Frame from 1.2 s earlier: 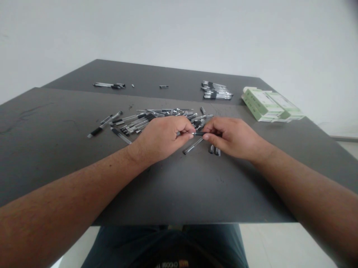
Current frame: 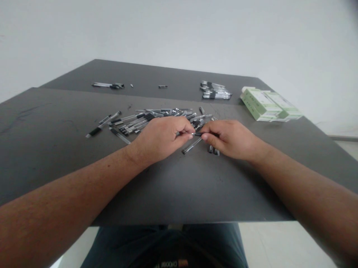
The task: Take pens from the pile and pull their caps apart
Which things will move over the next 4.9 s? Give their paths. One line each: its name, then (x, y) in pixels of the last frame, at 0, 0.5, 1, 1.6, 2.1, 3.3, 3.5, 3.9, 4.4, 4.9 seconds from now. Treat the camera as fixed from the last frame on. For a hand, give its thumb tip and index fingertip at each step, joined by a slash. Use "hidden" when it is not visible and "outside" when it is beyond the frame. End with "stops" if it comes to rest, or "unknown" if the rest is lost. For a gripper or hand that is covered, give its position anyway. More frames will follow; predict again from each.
right hand: (202, 137)/(202, 139) (201, 138)/(200, 138) (204, 137)/(200, 133) (203, 135)/(200, 135) (204, 135)/(200, 134) (204, 134)/(201, 134) stops

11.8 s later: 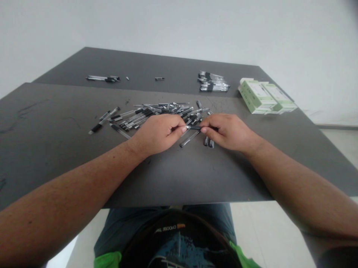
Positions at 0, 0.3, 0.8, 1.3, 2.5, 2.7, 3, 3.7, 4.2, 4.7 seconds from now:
clear pen with black grip: (204, 128) (204, 128) (204, 127) (203, 129) (203, 128) (203, 128) (203, 128) (203, 130) (210, 117) (209, 118)
left hand: (184, 129)/(183, 132) (184, 129)/(183, 131) (184, 128)/(183, 131) (184, 129)/(183, 131) (184, 128)/(183, 131) (184, 128)/(183, 131) (184, 129)/(183, 131) (183, 129)/(183, 132) (170, 121)/(175, 114) (174, 124)/(180, 123)
right hand: (202, 130)/(201, 131) (202, 131)/(200, 130) (201, 130)/(199, 131) (200, 131)/(198, 133) (200, 131)/(199, 131) (201, 131)/(199, 132) (200, 131)/(199, 132) (200, 132)/(198, 134) (206, 118)/(205, 121) (206, 118)/(204, 121)

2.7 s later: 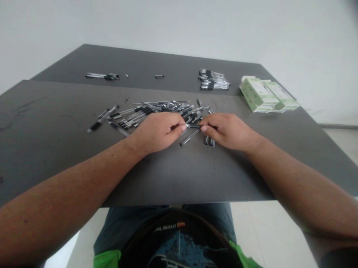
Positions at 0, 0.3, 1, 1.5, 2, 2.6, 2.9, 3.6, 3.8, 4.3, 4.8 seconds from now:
clear pen with black grip: (204, 127) (204, 127) (203, 128) (210, 115) (209, 116) (211, 112) (212, 119) (212, 123) (211, 123) (214, 121) (214, 122)
clear pen cap with black clip: hidden hidden hidden hidden hidden hidden (180, 130) (194, 128) stops
left hand: (184, 127)/(183, 130) (184, 127)/(183, 130) (183, 128)/(183, 131) (170, 119)/(175, 112) (174, 122)/(180, 121) (176, 124)/(184, 123) (185, 130)/(197, 129) (192, 133)/(198, 126) (191, 132)/(196, 130) (190, 129)/(189, 135) (188, 130)/(191, 133)
right hand: (201, 129)/(200, 130) (201, 130)/(200, 130) (200, 130)/(198, 132) (206, 116)/(206, 119) (206, 117)/(205, 119) (208, 114)/(207, 116) (204, 124)/(204, 119) (197, 127)/(206, 129) stops

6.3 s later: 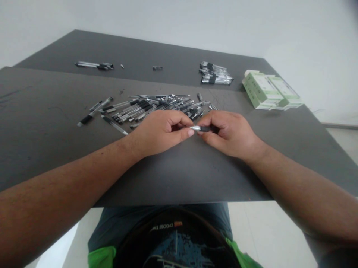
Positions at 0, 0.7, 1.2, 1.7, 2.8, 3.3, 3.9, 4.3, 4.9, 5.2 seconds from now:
clear pen with black grip: (210, 130) (215, 121) (215, 122) (215, 129) (214, 129) (216, 130) (218, 128) (217, 128) (207, 136) (210, 124)
clear pen cap with black clip: (186, 127) (196, 124) (193, 122) (191, 129) (192, 132) (192, 131) (195, 130) (195, 129) (188, 131) (186, 127)
left hand: (191, 132)/(192, 131) (190, 126)/(194, 123) (187, 124)/(183, 130) (189, 131)/(185, 134) (188, 133)/(188, 130) (190, 132)/(187, 139) (190, 128)/(184, 140) (188, 129)/(185, 139) (188, 134)/(189, 134) (189, 130)/(190, 127)
right hand: (202, 133)/(198, 133) (199, 124)/(205, 129) (202, 125)/(202, 129) (208, 133)/(200, 133) (198, 132)/(205, 136) (202, 133)/(207, 137) (200, 132)/(208, 135) (200, 131)/(208, 136) (202, 138)/(196, 140) (203, 129)/(204, 129)

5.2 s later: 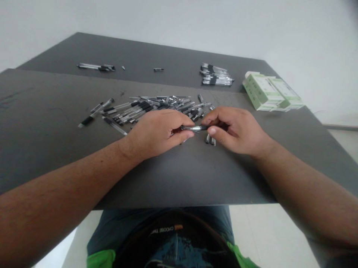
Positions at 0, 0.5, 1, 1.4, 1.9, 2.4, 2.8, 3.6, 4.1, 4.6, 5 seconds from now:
clear pen with black grip: (211, 126) (217, 116) (209, 123) (209, 124) (209, 126) (208, 124) (202, 113) (199, 102) (194, 104) (197, 106) (216, 85)
clear pen cap with black clip: (187, 128) (185, 115) (186, 121) (186, 123) (186, 123) (185, 121) (176, 109) (173, 103) (172, 103) (181, 105) (207, 85)
left hand: (189, 132)/(191, 129) (182, 119)/(188, 114) (185, 124)/(193, 118) (186, 125)/(193, 120) (186, 126)/(194, 122) (183, 124)/(191, 120) (178, 111)/(179, 117) (175, 104)/(175, 105) (174, 107)/(175, 102) (178, 115)/(182, 98) (177, 116)/(184, 101)
right hand: (204, 130)/(205, 130) (213, 120)/(213, 124) (207, 125)/(205, 126) (207, 126)/(203, 128) (206, 127)/(202, 129) (206, 125)/(201, 127) (215, 117)/(209, 113) (226, 101)/(218, 101) (221, 105)/(215, 105) (216, 110)/(209, 109) (227, 88)/(224, 88)

